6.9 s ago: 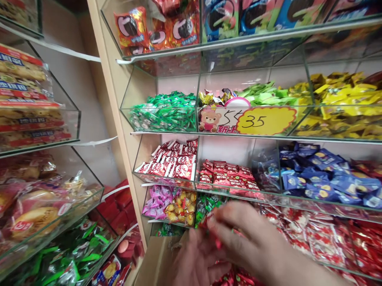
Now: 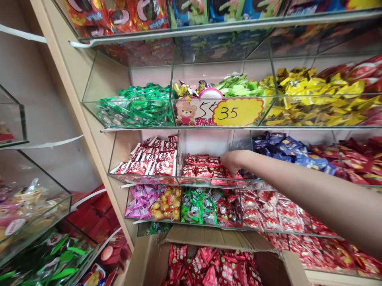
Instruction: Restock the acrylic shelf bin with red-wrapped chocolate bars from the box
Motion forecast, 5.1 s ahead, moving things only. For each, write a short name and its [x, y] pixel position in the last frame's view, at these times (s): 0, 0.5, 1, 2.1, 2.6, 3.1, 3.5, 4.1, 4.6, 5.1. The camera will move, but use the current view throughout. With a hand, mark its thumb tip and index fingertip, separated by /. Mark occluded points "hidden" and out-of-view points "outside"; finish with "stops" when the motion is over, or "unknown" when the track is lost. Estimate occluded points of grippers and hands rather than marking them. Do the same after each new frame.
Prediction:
red-wrapped chocolate bars: hidden hidden outside [238, 265] [241, 257] [244, 241] [234, 260] [248, 257] [249, 257] [239, 243]
right hand: [224, 176]/[228, 171] [228, 226]/[225, 228] outside [248, 251]/[248, 262] [257, 248]/[253, 258] [256, 262]/[252, 253] [254, 263]/[250, 248] [262, 250]/[258, 258] [261, 252]/[257, 250] [251, 257]/[250, 244]

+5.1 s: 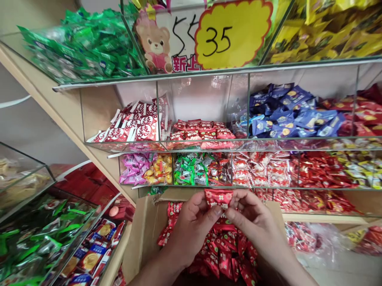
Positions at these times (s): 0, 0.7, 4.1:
red-wrapped chocolate bars: [218, 199] [210, 216] hidden
left hand: [222, 206]/[224, 193] [218, 225]/[216, 211] unknown
right hand: [228, 209]/[229, 199] [218, 223]/[218, 222] unknown

